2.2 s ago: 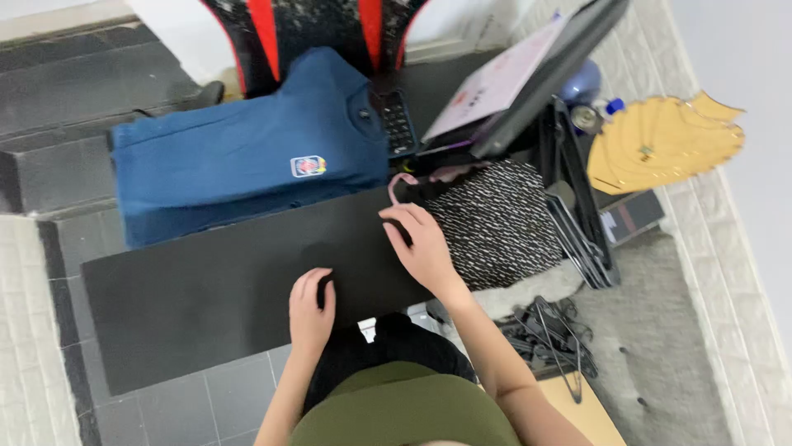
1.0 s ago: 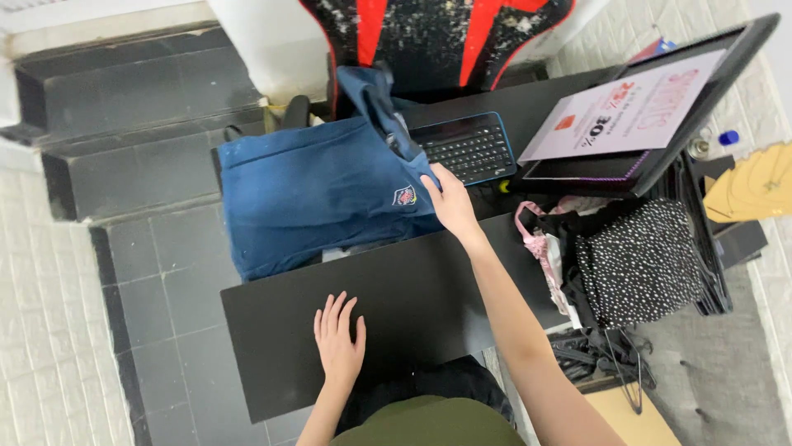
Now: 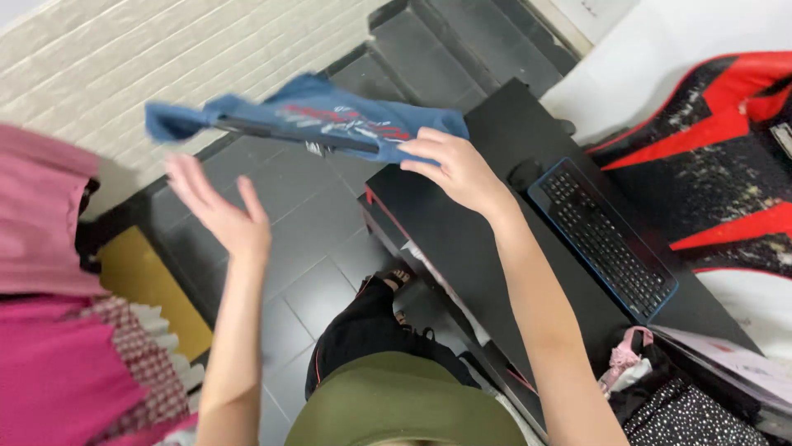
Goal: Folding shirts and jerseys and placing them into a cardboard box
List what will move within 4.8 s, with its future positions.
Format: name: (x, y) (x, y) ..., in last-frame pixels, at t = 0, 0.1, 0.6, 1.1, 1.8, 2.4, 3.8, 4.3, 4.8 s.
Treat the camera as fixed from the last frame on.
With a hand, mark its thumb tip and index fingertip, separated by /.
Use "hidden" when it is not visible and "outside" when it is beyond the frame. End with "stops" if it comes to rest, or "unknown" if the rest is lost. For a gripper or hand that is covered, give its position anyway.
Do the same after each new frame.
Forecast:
blue Volcom T-shirt: (328, 121) (303, 168) (257, 308) (254, 265) (313, 267) (394, 353) (549, 440) outside (575, 414)
black plastic hanger: (297, 134) (285, 178) (312, 218) (315, 213) (504, 247) outside outside hidden hidden
left hand: (243, 175)/(192, 156) (197, 182)/(124, 156) (225, 231)/(219, 220) (197, 209)/(207, 211) (296, 243)/(271, 252) (374, 350)/(383, 335) (519, 411)/(531, 420) (586, 437)/(589, 438) (612, 388)/(641, 414)
right hand: (404, 162)/(403, 162) (394, 190)/(393, 189) (349, 239)/(344, 213) (330, 221)/(345, 233) (492, 289)/(477, 290) outside outside outside (576, 431)/(583, 422)

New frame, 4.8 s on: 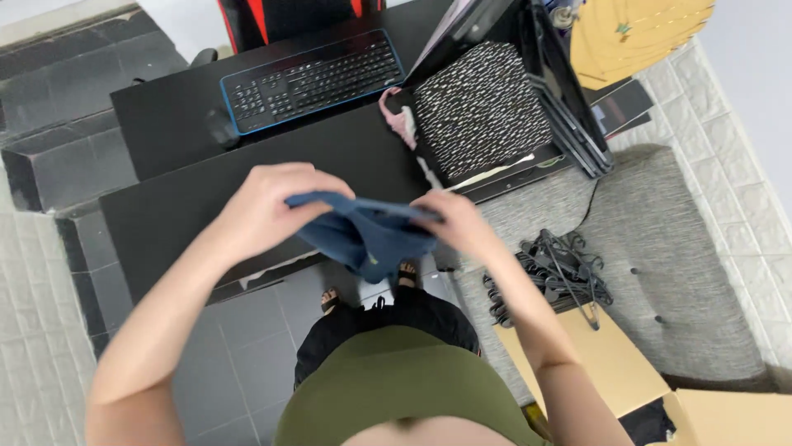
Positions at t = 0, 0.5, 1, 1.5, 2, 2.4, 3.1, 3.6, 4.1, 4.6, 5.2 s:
blue Volcom T-shirt: (368, 233) (317, 255) (288, 251) (357, 176) (245, 142) (277, 209) (264, 210) (271, 207) (284, 201) (283, 201) (285, 207)
left hand: (330, 204)/(352, 193) (229, 213)/(234, 198) (198, 190)/(206, 160) unknown
right hand: (416, 218)/(412, 208) (433, 267)/(442, 236) (397, 324)/(418, 301) (553, 199)/(553, 183) (234, 312)/(218, 282) (186, 330)/(196, 297) (335, 206)/(353, 178) (369, 143)/(388, 127) (343, 130)/(343, 98) (356, 139)/(360, 112) (445, 209)/(461, 203)

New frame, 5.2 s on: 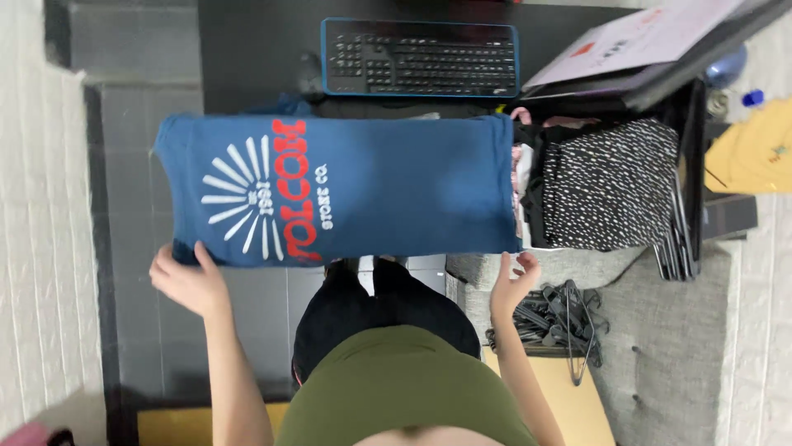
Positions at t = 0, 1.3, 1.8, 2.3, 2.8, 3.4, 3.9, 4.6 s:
blue Volcom T-shirt: (344, 188) (347, 203) (338, 228) (336, 245) (335, 217) (345, 193) (343, 181) (310, 194)
left hand: (199, 245)/(175, 249) (290, 293)/(275, 280) (272, 362)/(263, 358) (176, 339)/(177, 334) (165, 196)/(169, 198) (192, 224)/(169, 215) (173, 257)/(169, 259) (168, 265)/(173, 269)
right hand: (504, 253)/(523, 254) (492, 311)/(493, 312) (502, 328)/(513, 315) (525, 314)/(524, 296) (496, 229)/(511, 206) (461, 241)/(468, 215) (393, 193)/(384, 189) (230, 129)/(217, 119)

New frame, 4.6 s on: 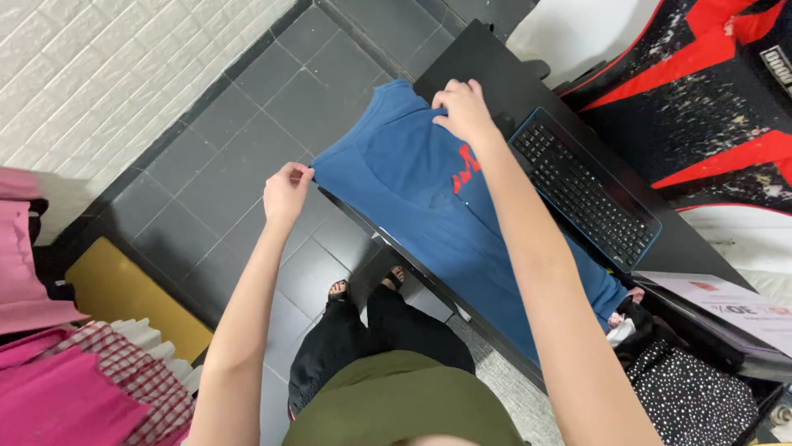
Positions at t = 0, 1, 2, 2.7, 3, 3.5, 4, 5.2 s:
blue Volcom T-shirt: (445, 211) (471, 225) (474, 223) (497, 208) (486, 205) (491, 212) (503, 226) (477, 238)
left hand: (311, 170)/(309, 175) (355, 203)/(353, 186) (513, 159)/(497, 158) (512, 144)/(509, 131) (473, 121)/(481, 103) (494, 84)/(493, 74) (401, 108)/(436, 98) (344, 200)/(362, 188)
right hand: (435, 121)/(436, 108) (464, 295)/(470, 282) (539, 231)/(539, 229) (534, 152)/(534, 157) (576, 211)/(579, 202) (619, 261)/(634, 248) (647, 326)/(656, 314) (462, 283)/(468, 264)

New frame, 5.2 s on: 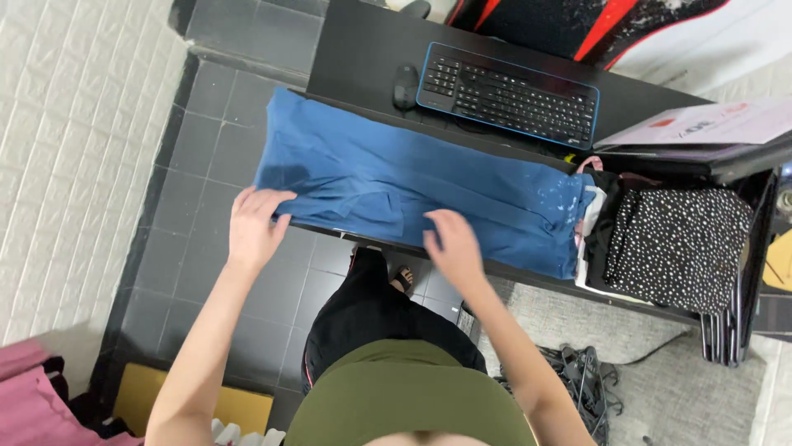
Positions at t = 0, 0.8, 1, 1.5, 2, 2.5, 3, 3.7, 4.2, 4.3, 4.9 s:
blue Volcom T-shirt: (421, 188) (419, 189) (416, 183) (414, 180) (420, 169) (412, 172) (378, 155) (372, 173) (363, 174) (364, 171) (357, 162)
left hand: (287, 217)/(295, 198) (379, 131)/(382, 123) (394, 135)/(395, 131) (366, 117)/(361, 116) (395, 180)/(406, 141) (383, 187)/(398, 150) (424, 163)/(436, 150) (391, 158)/(390, 136) (276, 203)/(237, 195) (275, 202)/(243, 201) (292, 192)/(280, 195)
right hand: (429, 234)/(426, 216) (372, 180)/(377, 179) (373, 190)/(387, 179) (370, 193)/(398, 173) (481, 200)/(497, 200) (526, 215)/(558, 237) (469, 207)/(486, 179) (383, 211)/(394, 199) (313, 133)/(316, 112) (305, 134)/(307, 101) (330, 107)/(309, 74)

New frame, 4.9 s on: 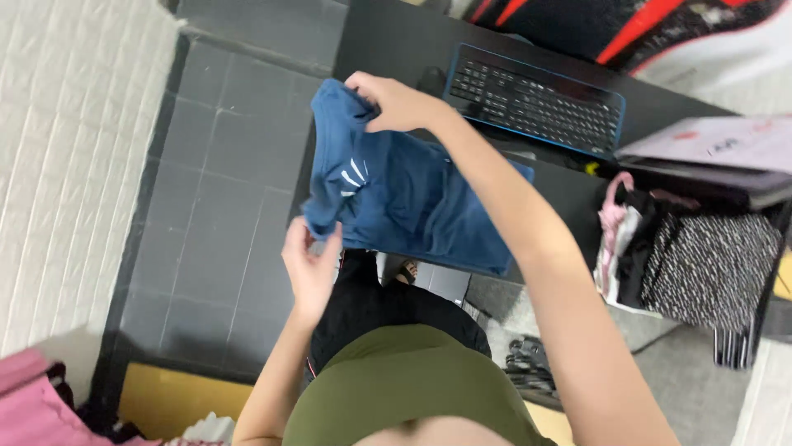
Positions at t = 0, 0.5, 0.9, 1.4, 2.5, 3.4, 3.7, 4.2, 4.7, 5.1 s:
blue Volcom T-shirt: (402, 192) (486, 206) (486, 215) (490, 201) (518, 262) (751, 265) (731, 257) (738, 258) (696, 252) (648, 255)
stack of folded clothes with black dotted garment: (699, 266) (699, 266) (699, 266) (699, 266) (699, 266) hidden hidden (704, 259) (662, 253) (616, 257)
left hand: (339, 226)/(328, 231) (504, 275)/(513, 264) (497, 209)/(512, 182) (465, 198)/(474, 155) (500, 246)/(484, 229) (722, 281)/(705, 229) (710, 277)/(681, 227) (730, 274)/(652, 251) (664, 264)/(615, 256) (606, 242)/(565, 254)
right hand: (371, 131)/(350, 97) (536, 167)/(542, 159) (512, 201)/(520, 176) (478, 239)/(481, 215) (532, 304)/(567, 279) (774, 290)/outside (749, 290)/(766, 291) (761, 315)/(709, 311) (738, 305)/(692, 300) (724, 303)/(687, 288)

